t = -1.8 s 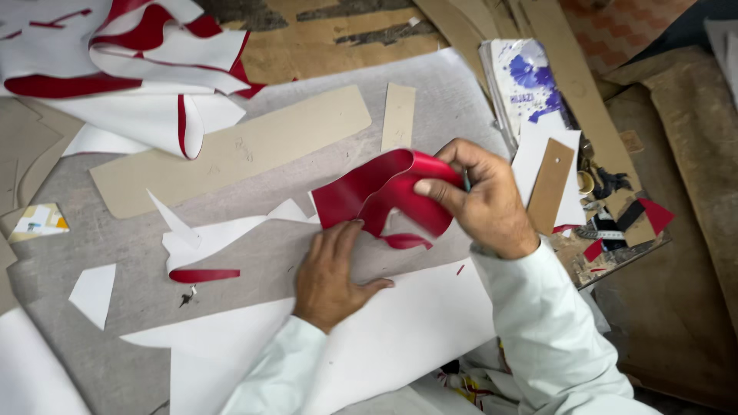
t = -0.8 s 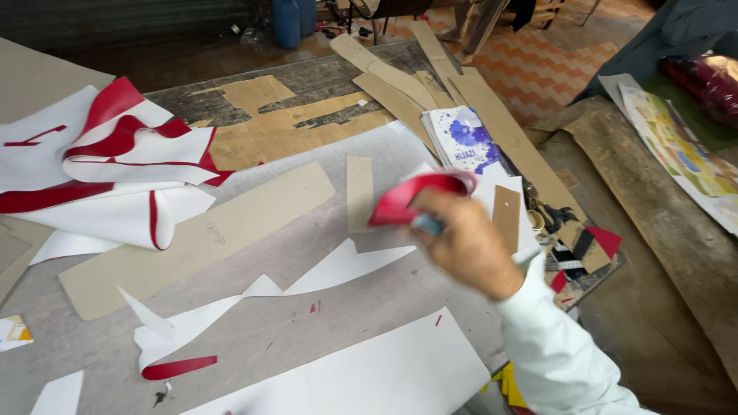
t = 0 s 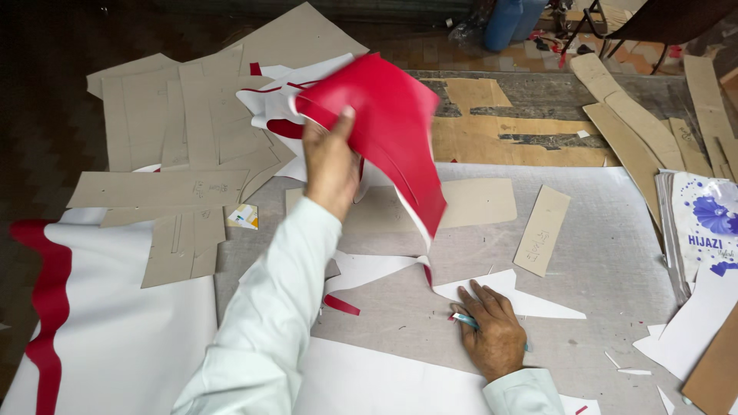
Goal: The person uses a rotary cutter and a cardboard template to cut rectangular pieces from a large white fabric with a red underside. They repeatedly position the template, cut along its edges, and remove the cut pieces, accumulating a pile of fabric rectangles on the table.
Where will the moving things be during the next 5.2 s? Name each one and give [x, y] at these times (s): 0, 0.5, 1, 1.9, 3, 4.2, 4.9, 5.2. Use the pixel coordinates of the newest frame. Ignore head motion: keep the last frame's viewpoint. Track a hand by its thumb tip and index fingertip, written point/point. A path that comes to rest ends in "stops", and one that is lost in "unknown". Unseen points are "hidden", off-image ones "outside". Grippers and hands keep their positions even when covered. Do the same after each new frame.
teal cutter knife: [467, 320] [467, 318] [487, 297] outside [570, 295] [615, 344] [568, 354] [575, 355]
long cardboard template with printed back: [444, 205] [444, 205] [444, 205] [444, 205] [444, 205] [443, 298] [426, 311] [434, 311]
white fabric sheet with red underside: [386, 383] [386, 383] [386, 383] outside [428, 378] [431, 403] stops
curved red fabric panel: [381, 121] [319, 116] stops
jagged white fabric offcut: [421, 265] [423, 268] [469, 325] hidden hidden hidden hidden hidden
left hand: [349, 98]/[341, 79] [376, 282]/[371, 234] [434, 355]/[437, 335] [312, 375]/[297, 357] [286, 288]/[261, 287] [267, 355]/[285, 305] [324, 315]/[310, 283] [334, 350]/[331, 292]
right hand: [458, 310]/[462, 289] [457, 314]/[465, 298] [471, 298]/[475, 292] outside [563, 287]/[577, 272] [602, 309]/[594, 304] [546, 351]/[550, 334] [562, 348]/[569, 329]

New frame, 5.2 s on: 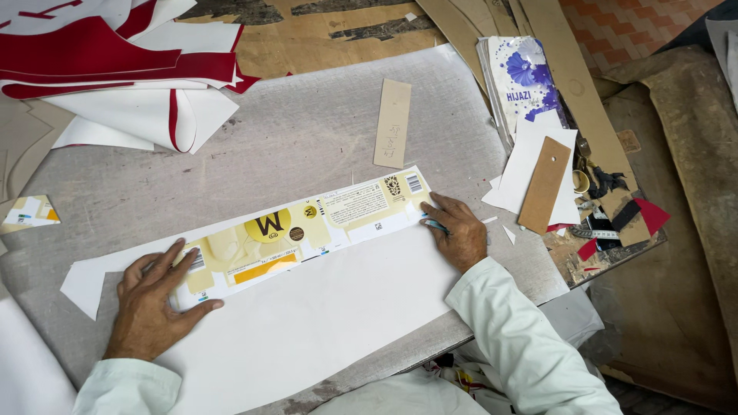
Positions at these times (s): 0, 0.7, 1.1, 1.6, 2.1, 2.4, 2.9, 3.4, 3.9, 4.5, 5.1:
teal cutter knife: [435, 225] [433, 223] [436, 226] [437, 224] [463, 236] [445, 203] [422, 193] [475, 233] [479, 251] [470, 249] [495, 271]
long cardboard template with printed back: [302, 234] [305, 227] [308, 229] [306, 228] [314, 262] [300, 249] [291, 229] [303, 236] stops
white fabric sheet with red underside: [317, 317] [317, 317] [317, 317] [317, 317] [317, 317] [317, 317] [317, 317] [313, 303] [310, 300] [315, 299] [326, 316]
left hand: [220, 310]/[195, 257] [226, 288]/[204, 243] [227, 291]/[205, 245] [228, 294]/[198, 237] [193, 309]/[212, 288] [198, 308]/[210, 269] [210, 290]/[188, 242] [164, 327]/[115, 312] [164, 386]/[140, 378] [156, 384]/[98, 377] [158, 409]/[117, 396]
right hand: [425, 223]/[425, 205] [427, 219]/[425, 204] [431, 220]/[430, 204] [428, 218]/[427, 202] [443, 206]/[442, 200] [422, 204]/[427, 196] [414, 191]/[417, 182] [450, 240]/[469, 227] [464, 254]/[472, 251] [464, 254]/[471, 249] [481, 275]/[484, 268]

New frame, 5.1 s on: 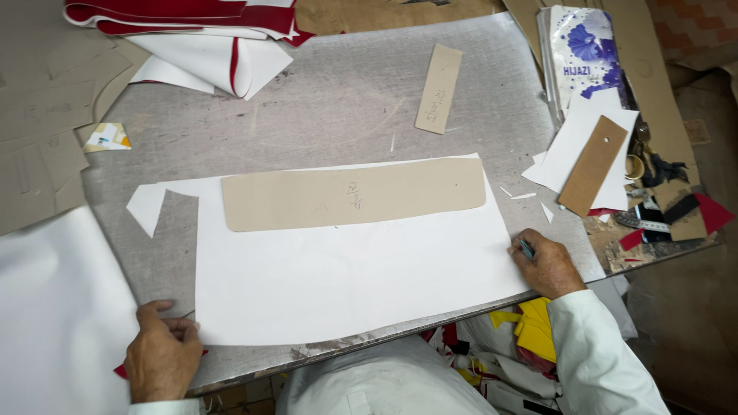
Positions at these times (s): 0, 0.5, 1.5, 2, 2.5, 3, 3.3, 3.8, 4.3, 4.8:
teal cutter knife: [526, 249] [478, 194] [485, 196] [484, 194] [503, 143] [233, 150] [229, 152] [258, 174] [362, 169] [473, 162]
long cardboard template with printed back: [354, 195] [353, 197] [354, 195] [353, 192] [347, 191] [329, 196] [329, 194] [352, 183] [363, 185] [346, 196]
white fabric sheet with red underside: [352, 265] [381, 274] stops
left hand: [194, 327]/[162, 310] [283, 236]/[256, 180] [274, 236]/[250, 191] [328, 226]/[307, 200] [326, 222]/[306, 195] [329, 221]/[308, 195] [329, 222]/[310, 199] [341, 237]/[321, 234] [342, 230]/[312, 200] [339, 238]/[311, 206]
right hand: [511, 252]/[515, 245] [469, 188]/[474, 169] [469, 192]/[476, 177] [469, 187]/[474, 172] [479, 127]/[484, 117] [248, 205]/[226, 219] [251, 202]/[235, 211] [255, 176]/[247, 174] [314, 177]/[305, 172] [431, 173]/[417, 169]

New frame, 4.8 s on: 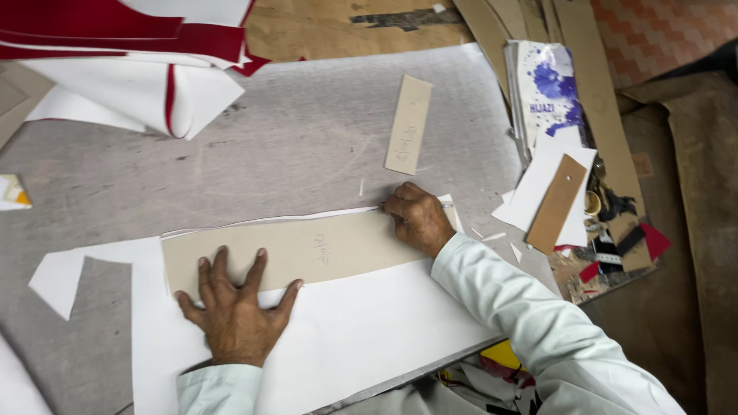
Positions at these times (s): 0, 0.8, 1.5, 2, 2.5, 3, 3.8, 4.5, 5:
teal cutter knife: [443, 204] [464, 218] [464, 272] [281, 329] [185, 310] [303, 308] [413, 278] [487, 235] [424, 205]
long cardboard template with printed back: [309, 249] [312, 248] [302, 249] [325, 251] [320, 251] [327, 247] [295, 238] [308, 251] [350, 318]
thin red and white fabric trimming: [288, 218] [288, 218] [288, 218] [288, 218] [288, 218] [288, 218] [288, 218] [288, 218] [247, 284]
left hand: [301, 292]/[268, 256] [390, 246]/[411, 222] [402, 247]/[440, 217] [214, 244]/[259, 243] [264, 248]/[280, 239] [272, 243]/[264, 238] [330, 267]/[388, 226] [338, 243]/[393, 220] [329, 324]/[348, 293]
right hand: [400, 213]/[385, 210] [462, 226]/[467, 210] [459, 279]/[458, 264] [282, 341]/[275, 315] [175, 313]/[171, 286] [251, 309]/[226, 297] [368, 291]/[344, 279] [513, 242]/[491, 230] [405, 235]/[400, 206]

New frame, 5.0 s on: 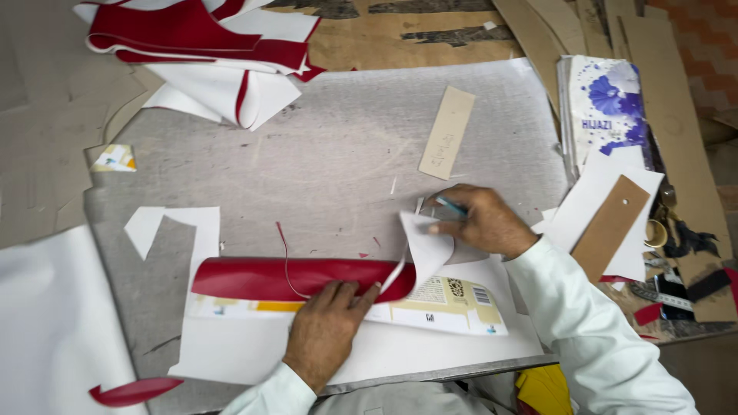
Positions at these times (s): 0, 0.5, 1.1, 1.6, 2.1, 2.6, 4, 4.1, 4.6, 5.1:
teal cutter knife: [452, 207] [351, 274] [402, 281] [461, 288] [460, 341] [482, 332] [481, 328] [480, 328] [496, 313] hidden
long cardboard template with printed back: [369, 309] [335, 316] [347, 300] [460, 222] [336, 304] [338, 305] [345, 302] [344, 301] [356, 298] [338, 304]
white fabric sheet with red underside: [386, 352] [321, 364] [326, 359] [324, 352] stops
rectangular red fabric strip: [311, 278] [304, 272] [403, 149] stops
thin red and white fabric trimming: [286, 265] [286, 274] [367, 192] stops
left hand: [349, 310]/[371, 285] [293, 338]/[216, 268] [210, 277]/[176, 250] [237, 290]/[208, 256] [220, 300]/[221, 274] [237, 348]/[250, 291] [249, 336]/[253, 285] [250, 333]/[253, 283] [267, 331]/[289, 296] [290, 321]/[289, 290]
right hand: [430, 235]/[428, 206] [349, 289]/[342, 272] [377, 348]/[375, 274] [436, 259]/[442, 258] [433, 342]/[451, 313] [460, 330]/[476, 299] [462, 321]/[481, 293] [463, 322]/[480, 293] [474, 310]/[488, 290] [267, 284]/[234, 291]

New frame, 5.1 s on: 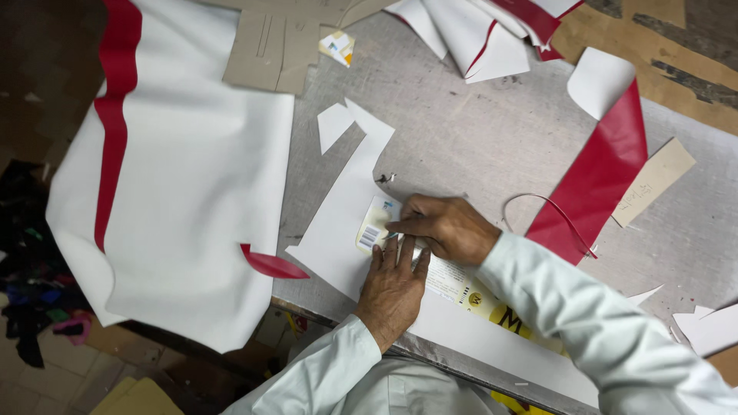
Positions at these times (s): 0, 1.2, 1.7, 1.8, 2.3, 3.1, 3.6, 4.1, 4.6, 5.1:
teal cutter knife: hidden hidden hidden hidden [616, 223] hidden hidden hidden [616, 331] [616, 355]
long cardboard template with printed back: [467, 288] [489, 274] [497, 279] [480, 285] [469, 285] [476, 287] [475, 283] [463, 287] [459, 282] [466, 286]
rectangular red fabric strip: [600, 167] [600, 167] [600, 167] [600, 167] [589, 185] [650, 182] stops
left hand: [413, 279]/[421, 250] [409, 283]/[415, 268] [412, 287]/[424, 259] [413, 284]/[425, 255] [413, 290]/[420, 258] [444, 291]/[413, 233] [445, 292]/[405, 236] [443, 295]/[404, 240] [438, 293]/[395, 240] [557, 332]/[600, 333]
right hand: [420, 237]/[393, 228] [397, 207]/[387, 198] [447, 231]/[435, 216] [501, 234]/[487, 229] [603, 220]/[610, 207] [480, 245]/[468, 226] [469, 262]/[459, 243] [546, 301]/[540, 286] [628, 350]/[622, 333] [604, 353]/[624, 339]

